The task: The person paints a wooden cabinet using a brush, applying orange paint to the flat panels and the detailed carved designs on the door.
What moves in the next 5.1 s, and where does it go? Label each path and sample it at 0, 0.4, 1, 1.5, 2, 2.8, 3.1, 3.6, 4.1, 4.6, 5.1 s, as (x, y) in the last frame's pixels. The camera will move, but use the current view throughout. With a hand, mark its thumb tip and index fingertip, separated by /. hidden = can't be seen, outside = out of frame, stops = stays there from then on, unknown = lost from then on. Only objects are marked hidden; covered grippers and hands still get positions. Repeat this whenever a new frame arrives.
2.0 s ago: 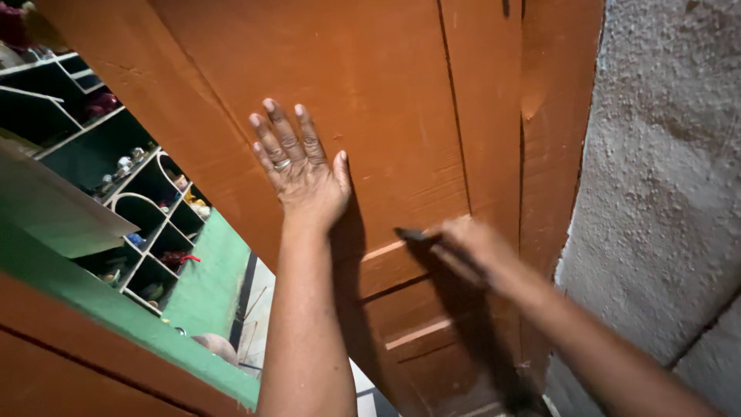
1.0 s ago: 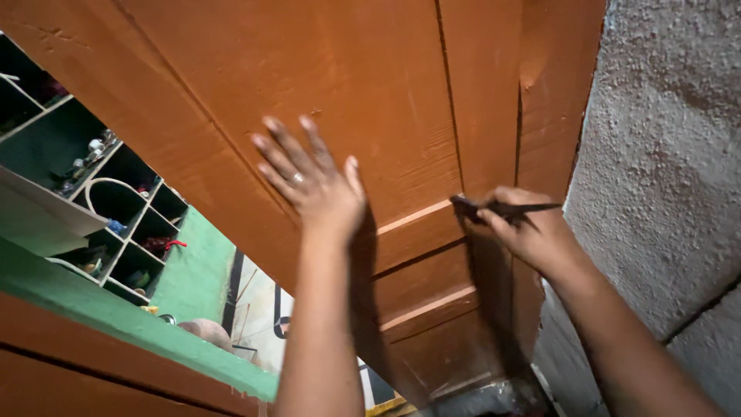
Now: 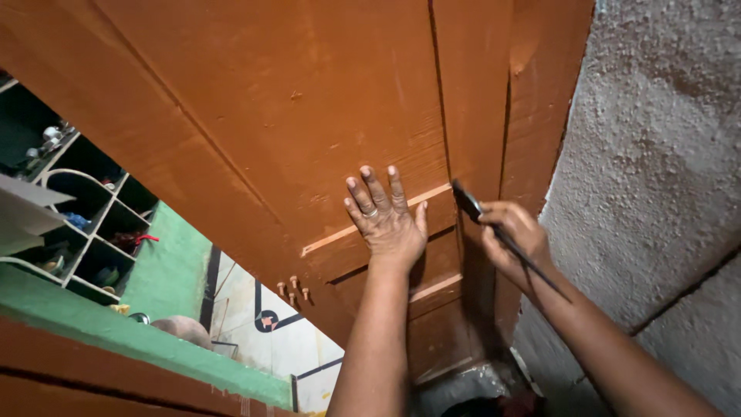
black long-handled brush: (498, 232) (509, 218) (539, 169) (586, 154) (554, 171) (516, 68) (534, 39) outside (511, 143) (499, 170) (491, 203)
left hand: (425, 204)/(388, 169) (423, 207)/(388, 170) (477, 201)/(476, 152) (486, 221)/(465, 184) (417, 214)/(371, 171) (469, 148)/(414, 71) (468, 143)/(425, 62) (462, 143)/(424, 68) (457, 154)/(430, 92) (447, 192)/(420, 137) (435, 223)/(405, 173)
right hand: (487, 230)/(487, 222) (503, 214)/(499, 204) (536, 167)/(532, 156) (563, 144)/(561, 137) (532, 166)/(527, 157) (495, 70)/(491, 52) (510, 11)/outside outside (505, 131)/(490, 112) (496, 170)/(488, 157) (485, 195)/(477, 184)

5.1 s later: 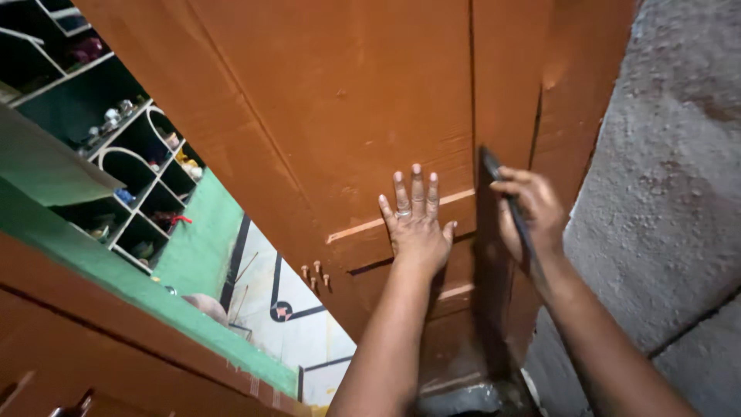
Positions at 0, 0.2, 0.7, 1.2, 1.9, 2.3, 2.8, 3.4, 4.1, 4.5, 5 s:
black long-handled brush: (509, 206) (498, 219) (471, 234) (422, 248) (386, 264) (378, 259) (383, 251) (381, 278) (438, 290) (487, 268) (498, 257)
left hand: (454, 224)/(430, 174) (451, 230)/(428, 182) (438, 251)/(418, 203) (408, 265)/(389, 221) (369, 281)/(338, 247) (352, 286)/(318, 259) (343, 289)/(321, 264) stops
right hand: (505, 199)/(498, 187) (495, 213)/(488, 199) (462, 229)/(456, 217) (428, 252)/(414, 239) (384, 262)/(374, 251) (360, 256)/(357, 247) (359, 258)/(363, 247) (367, 274)/(369, 264) (434, 288)/(426, 272) (476, 267)/(470, 255) (484, 253)/(478, 242)

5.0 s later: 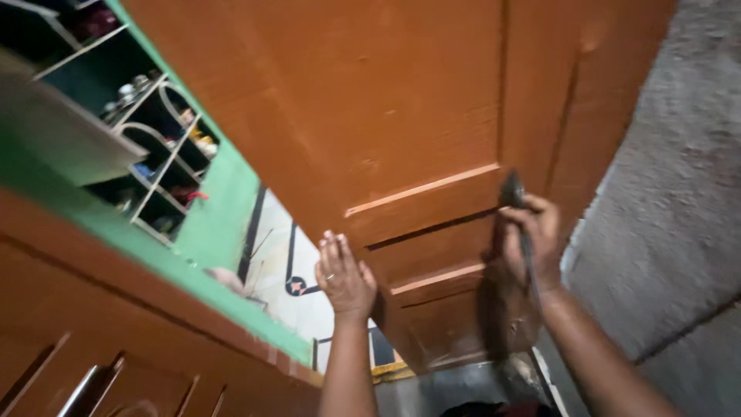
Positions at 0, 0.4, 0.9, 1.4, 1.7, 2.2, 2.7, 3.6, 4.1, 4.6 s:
black long-handled brush: (521, 232) (482, 241) (466, 234) (435, 236) (418, 245) (388, 280) (361, 353) hidden (447, 402) outside
plain panelled orange door: (394, 104) (394, 104) (394, 104) (393, 82) (382, 93) (392, 105) (400, 126) (448, 184) (435, 257) outside
left hand: (359, 263)/(336, 236) (356, 268)/(336, 239) (327, 224)/(284, 216) (326, 211)/(289, 200) (329, 228)/(287, 221) (345, 269)/(291, 263) (337, 302)/(294, 281) (398, 371)/(366, 332) (419, 370)/(384, 324) outside
right hand: (506, 227)/(500, 215) (473, 240)/(460, 228) (457, 232)/(445, 222) (433, 233)/(418, 222) (417, 244)/(402, 232) (371, 273)/(354, 264) (308, 313)/(271, 320) unknown

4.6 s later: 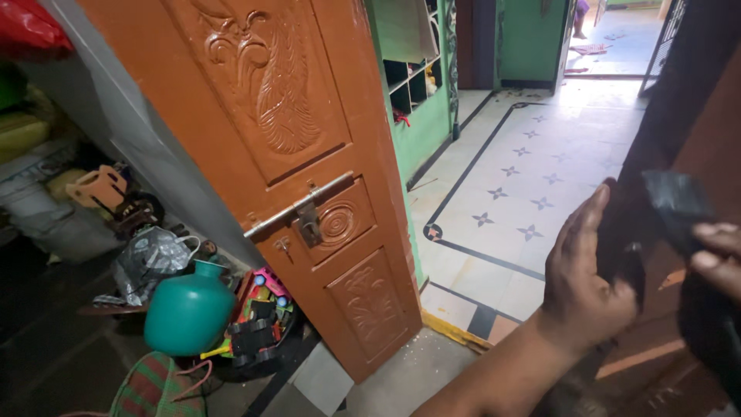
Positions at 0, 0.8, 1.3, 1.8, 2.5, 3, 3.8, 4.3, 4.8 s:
black long-handled brush: (700, 249) (385, 231) (332, 186) (347, 111) (335, 65) (350, 7) outside outside outside
left hand: (630, 252)/(598, 198) (380, 220)/(364, 182) (325, 184)/(312, 153) (332, 107)/(323, 70) (320, 66)/(308, 27) (331, 8)/outside outside outside outside
right hand: (645, 317)/(660, 275) (368, 229)/(368, 212) (319, 187)/(316, 172) (333, 106)/(332, 93) (324, 66)/(324, 52) (345, 15)/outside outside outside outside

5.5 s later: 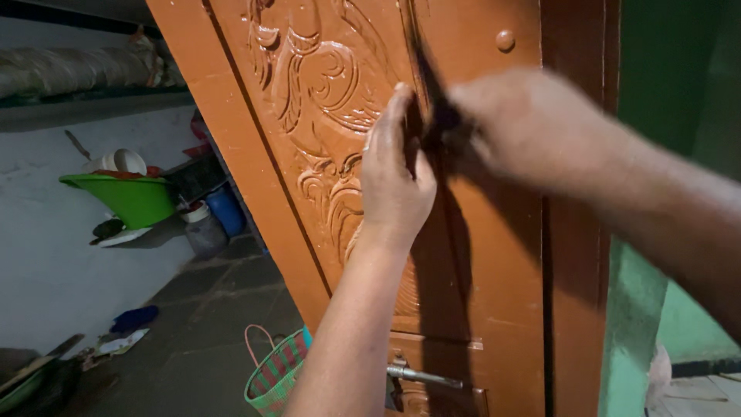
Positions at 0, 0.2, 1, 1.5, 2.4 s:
black long-handled brush: (433, 93) (475, 102) (544, 92) (461, 206) (428, 141)
left hand: (411, 146)/(394, 85) (430, 138)/(418, 81) (429, 151)/(441, 112) (438, 178)/(436, 139) (423, 184)/(400, 143)
right hand: (468, 137)/(459, 130) (478, 76)/(469, 61) (499, 101)/(497, 89) (463, 162)/(444, 147) (445, 158)/(427, 143)

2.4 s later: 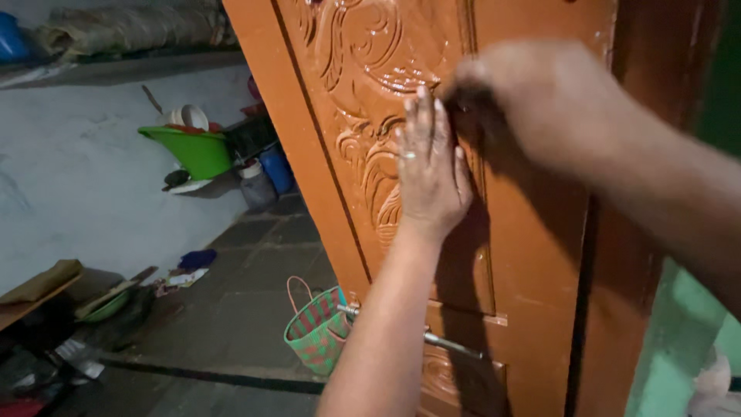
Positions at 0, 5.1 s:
left hand: (459, 147)/(437, 101) (282, 92)/(265, 62)

